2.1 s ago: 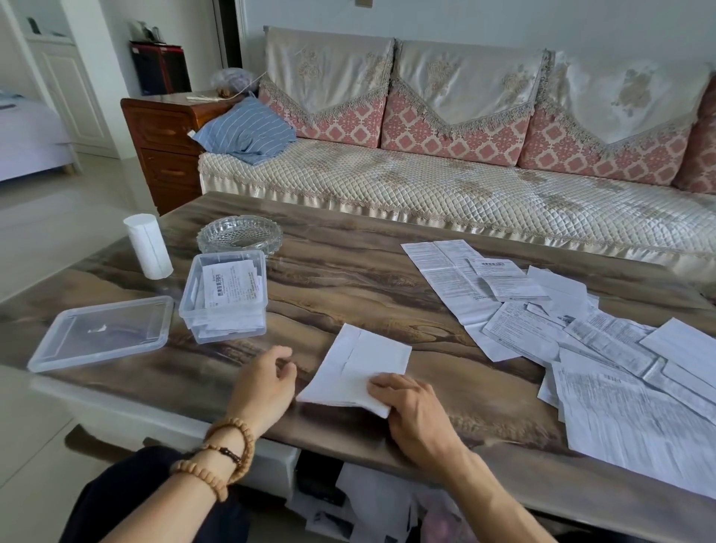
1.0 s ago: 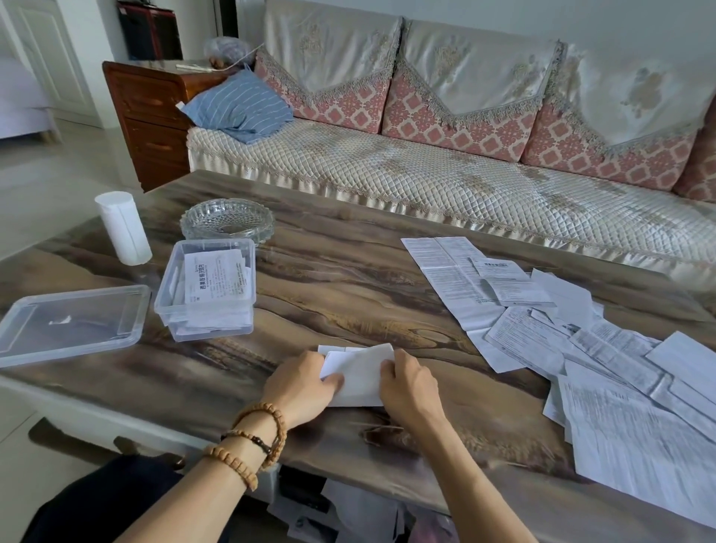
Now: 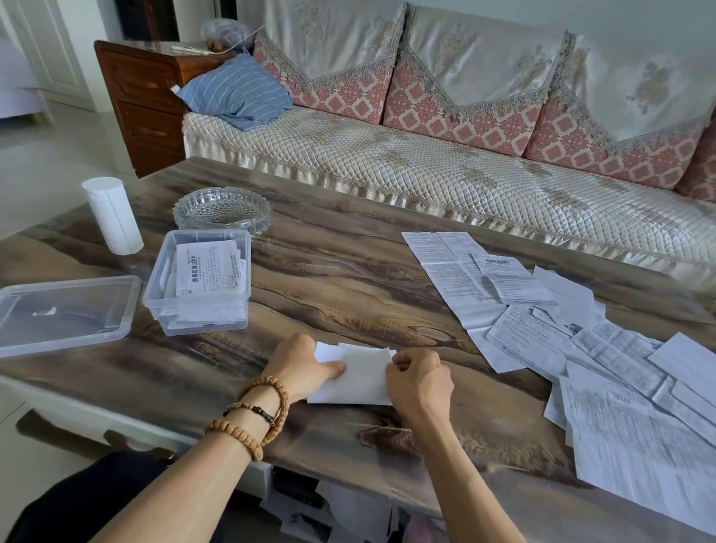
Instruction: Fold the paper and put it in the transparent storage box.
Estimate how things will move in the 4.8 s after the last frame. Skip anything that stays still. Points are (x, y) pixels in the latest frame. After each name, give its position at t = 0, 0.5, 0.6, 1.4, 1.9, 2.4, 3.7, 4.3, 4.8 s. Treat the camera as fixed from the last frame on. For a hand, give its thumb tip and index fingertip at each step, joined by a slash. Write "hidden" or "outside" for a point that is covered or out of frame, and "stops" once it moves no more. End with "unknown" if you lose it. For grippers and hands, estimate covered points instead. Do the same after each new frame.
folded blank white paper: (355, 375) (355, 374) (356, 374) (355, 372) (355, 372) (346, 372) (359, 373) (363, 370) (314, 330)
left hand: (342, 359)/(314, 366) (332, 349)/(319, 358) (333, 351)/(327, 335) (334, 344)/(342, 337) (339, 340)/(343, 329) (335, 342)/(344, 344) (331, 378)/(338, 343) (330, 379)/(332, 342) (292, 294)/(284, 324)
right hand: (395, 365)/(389, 363) (403, 363)/(392, 361) (403, 359)/(393, 359) (406, 366)/(395, 356) (404, 365)/(394, 356) (364, 356)/(366, 363) (401, 386)/(397, 354) (384, 372)/(381, 365) (339, 320)/(344, 313)

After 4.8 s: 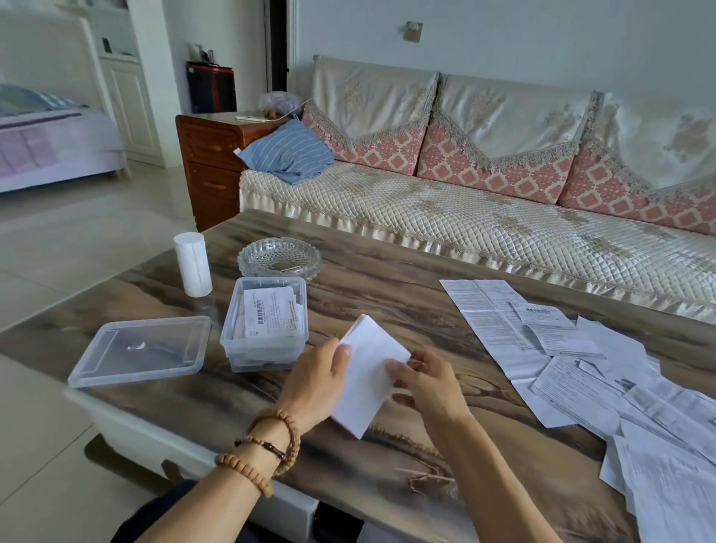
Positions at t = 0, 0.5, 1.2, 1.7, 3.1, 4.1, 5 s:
folded blank white paper: (365, 373) (283, 305) (316, 325) stops
bunch of printed leaflets: (673, 490) (673, 490) (673, 490) (673, 490) (574, 488) (532, 411) (465, 374)
small printed leaflet: (578, 395) (578, 395) (578, 395) (578, 395) (578, 395) (578, 395) (508, 404)
left hand: (349, 339)/(341, 367) (243, 310)/(236, 298) (293, 323)/(291, 327) (428, 396)/(428, 389) (471, 376)/(467, 397) (478, 390)/(478, 378) (424, 343)/(427, 335)
right hand: (389, 365)/(393, 358) (307, 303)/(300, 305) (341, 317)/(341, 315) (485, 420)/(483, 409) (546, 457)/(576, 473) (542, 391)/(532, 412) (537, 421)/(532, 397)

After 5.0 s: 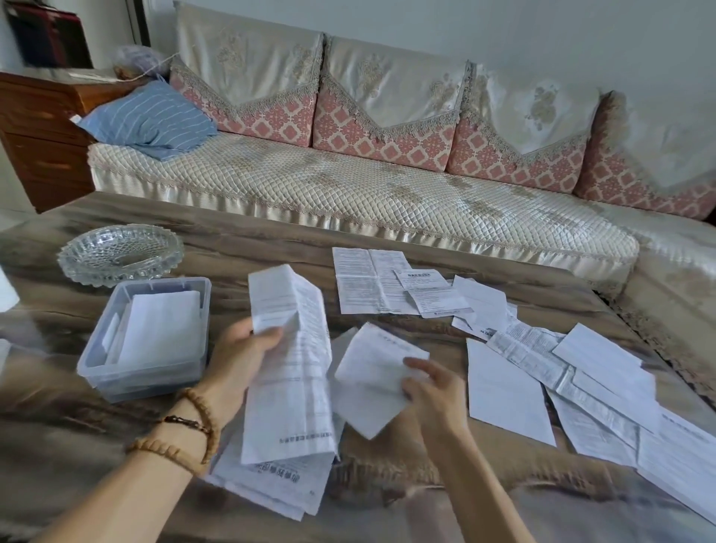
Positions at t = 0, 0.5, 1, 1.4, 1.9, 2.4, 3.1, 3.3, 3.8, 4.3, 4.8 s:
bunch of printed leaflets: (289, 367) (283, 416) (359, 437) (349, 431) (363, 449) (368, 409) (370, 405) (370, 406) (371, 407) (364, 408) (361, 412)
small printed leaflet: (376, 377) (360, 456) hidden hidden hidden hidden hidden hidden hidden hidden hidden
left hand: (284, 330)/(288, 321) (298, 366)/(306, 356) (334, 396)/(337, 386) (308, 404)/(298, 379) (321, 414)/(300, 439) (330, 369)/(321, 368) (329, 364)/(319, 373) (331, 363)/(321, 369) (327, 368)/(343, 346) (367, 421)/(365, 372) (319, 428)/(323, 397)
right hand: (405, 388)/(401, 364) (367, 374)/(382, 364) (410, 400)/(425, 364) (374, 499)/(360, 478) (370, 453)/(370, 452) (406, 393)/(409, 413) (412, 392)/(416, 401) (413, 391)/(417, 399) (413, 391)/(419, 396) (390, 409)/(398, 389) (389, 423)/(398, 387)

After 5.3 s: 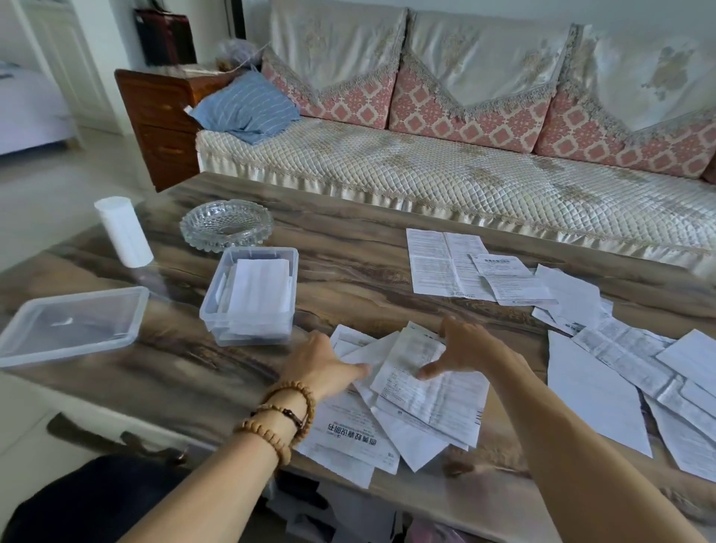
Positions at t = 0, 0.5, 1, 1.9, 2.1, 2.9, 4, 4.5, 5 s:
bunch of printed leaflets: (425, 386) (419, 393) (405, 416) (380, 355) (374, 355) (371, 347) (367, 347) (375, 339) (377, 338)
left hand: (372, 367)/(329, 350) (375, 395)/(329, 343) (385, 397)/(379, 366) (356, 356)/(342, 343) (356, 347)/(340, 345) (356, 339)/(355, 330) (348, 331)/(351, 321) (354, 332)/(349, 337) (363, 327)/(362, 322)
right hand: (412, 380)/(441, 339) (419, 384)/(429, 349) (400, 383)/(418, 311) (447, 338)/(426, 362) (451, 340)/(421, 368) (447, 305)/(480, 273) (372, 358)/(410, 334) (407, 324)/(409, 337) (394, 322)/(416, 320)

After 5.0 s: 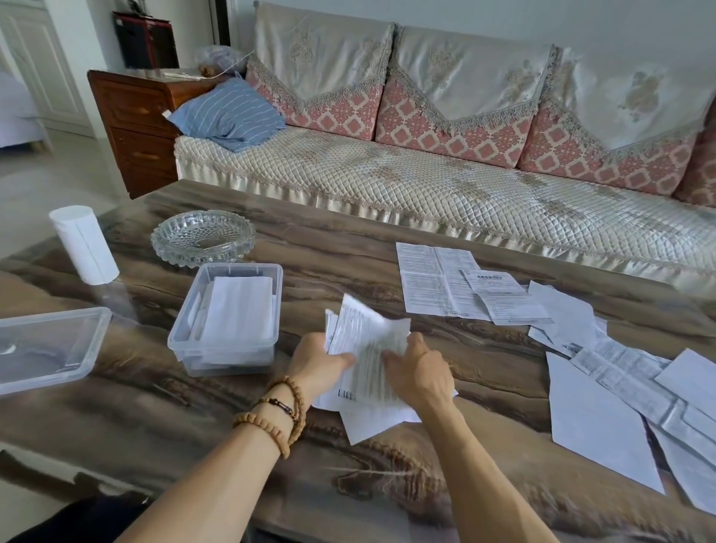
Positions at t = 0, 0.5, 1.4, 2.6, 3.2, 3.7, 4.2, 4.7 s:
bunch of printed leaflets: (369, 364) (385, 342) (384, 368) (384, 436) (365, 422) (362, 430) (362, 427) (356, 401)
left hand: (354, 352)/(353, 347) (357, 347)/(357, 333) (367, 369)/(358, 360) (365, 433)/(365, 411) (340, 430)/(341, 436) (353, 514)/(359, 444) (333, 438)/(309, 477) (331, 381)/(310, 377)
right hand: (387, 346)/(411, 343) (417, 355)/(419, 342) (404, 385)/(411, 372) (406, 442)/(403, 433) (363, 522)/(365, 441) (399, 511)/(378, 491) (405, 459)/(419, 487) (399, 380)/(410, 388)

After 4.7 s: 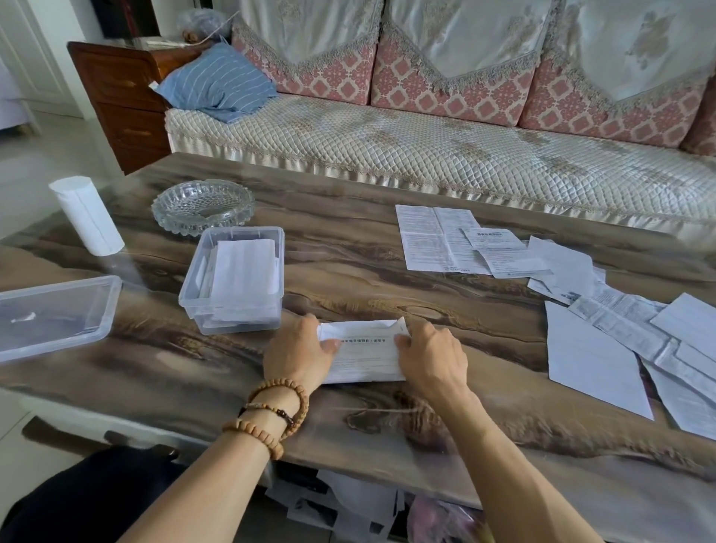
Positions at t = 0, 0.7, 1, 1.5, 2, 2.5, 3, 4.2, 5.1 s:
bunch of printed leaflets: (362, 350) (364, 350) (366, 352) (359, 350) (350, 350) (362, 350) (368, 352) (372, 349) (237, 255)
left hand: (338, 333)/(318, 331) (335, 318)/(321, 317) (327, 352)/(352, 329) (345, 359)/(342, 321) (338, 364)/(331, 321) (339, 363)/(329, 324) (374, 370)/(344, 326) (379, 364)/(362, 346) (209, 264)/(209, 259)
right hand: (403, 330)/(413, 337) (400, 317)/(410, 325) (400, 317)/(412, 323) (362, 351)/(364, 318) (346, 353)/(352, 318) (386, 357)/(387, 325) (413, 364)/(432, 332) (399, 342)/(417, 334) (269, 235)/(268, 224)

